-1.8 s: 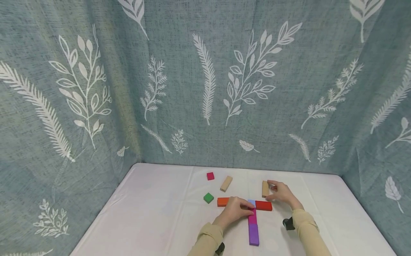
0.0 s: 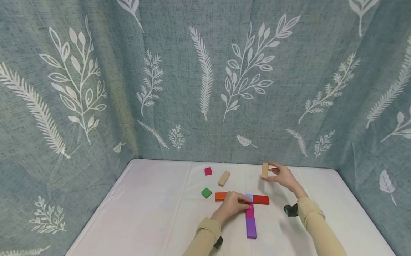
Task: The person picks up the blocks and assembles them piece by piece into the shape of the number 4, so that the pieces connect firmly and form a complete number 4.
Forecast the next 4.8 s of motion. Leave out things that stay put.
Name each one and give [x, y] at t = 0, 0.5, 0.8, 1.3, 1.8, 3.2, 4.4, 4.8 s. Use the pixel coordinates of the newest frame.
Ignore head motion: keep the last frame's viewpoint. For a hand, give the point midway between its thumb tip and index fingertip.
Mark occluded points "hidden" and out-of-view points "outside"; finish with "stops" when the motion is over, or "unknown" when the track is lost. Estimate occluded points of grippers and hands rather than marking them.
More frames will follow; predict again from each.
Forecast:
plain wooden rectangular block: [265, 171] [263, 167] [261, 165] [255, 164] [250, 164] [250, 178] [248, 186] [248, 186]
right hand: [256, 169] [255, 165] [253, 163] [248, 162] [242, 162] [241, 177] [240, 184] [240, 184]

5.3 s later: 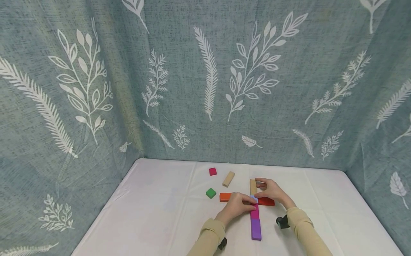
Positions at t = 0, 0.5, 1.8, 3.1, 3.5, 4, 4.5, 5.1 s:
right hand: [245, 186] [245, 186] [247, 176] [248, 177] [247, 189] [246, 192] stops

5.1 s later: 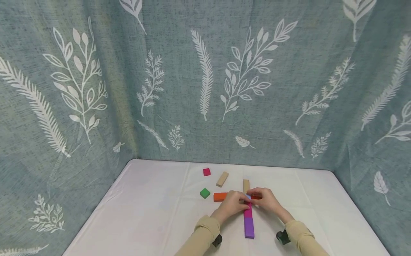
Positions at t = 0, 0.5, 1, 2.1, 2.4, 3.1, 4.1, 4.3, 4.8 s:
orange rectangular block: [221, 197] [221, 197] [221, 197] [221, 197] [221, 197] [223, 197] [223, 196] [222, 196] [223, 188]
left hand: [241, 202] [239, 195] [231, 184] [214, 176] [214, 184] [215, 193] [215, 194] [214, 194] [215, 186]

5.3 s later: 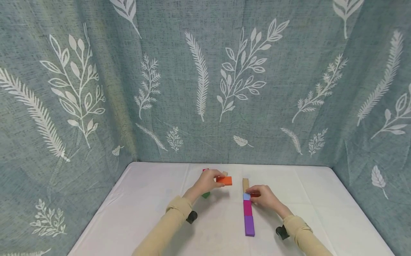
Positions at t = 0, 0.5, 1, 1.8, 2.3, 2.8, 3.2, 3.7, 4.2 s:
orange rectangular block: [224, 181] [231, 180] [233, 181] [236, 187] [236, 191] [236, 194] stops
left hand: [217, 180] [223, 178] [226, 179] [228, 186] [228, 188] [228, 192] stops

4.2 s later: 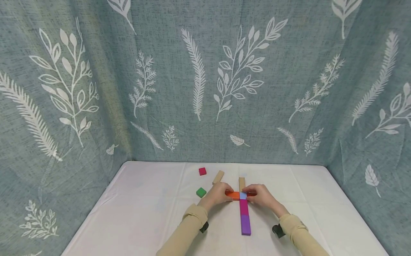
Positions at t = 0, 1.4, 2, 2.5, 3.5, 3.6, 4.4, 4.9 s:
left hand: [224, 194] [227, 182] [220, 172] [205, 170] [194, 186] [195, 187] stops

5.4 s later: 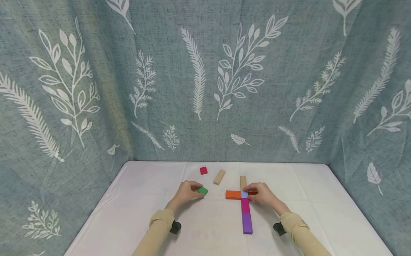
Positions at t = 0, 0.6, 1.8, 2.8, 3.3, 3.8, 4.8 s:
green square block: [202, 191] [204, 179] [217, 178] [222, 186] [220, 190] stops
left hand: [196, 189] [197, 177] [209, 175] [214, 184] [213, 187] stops

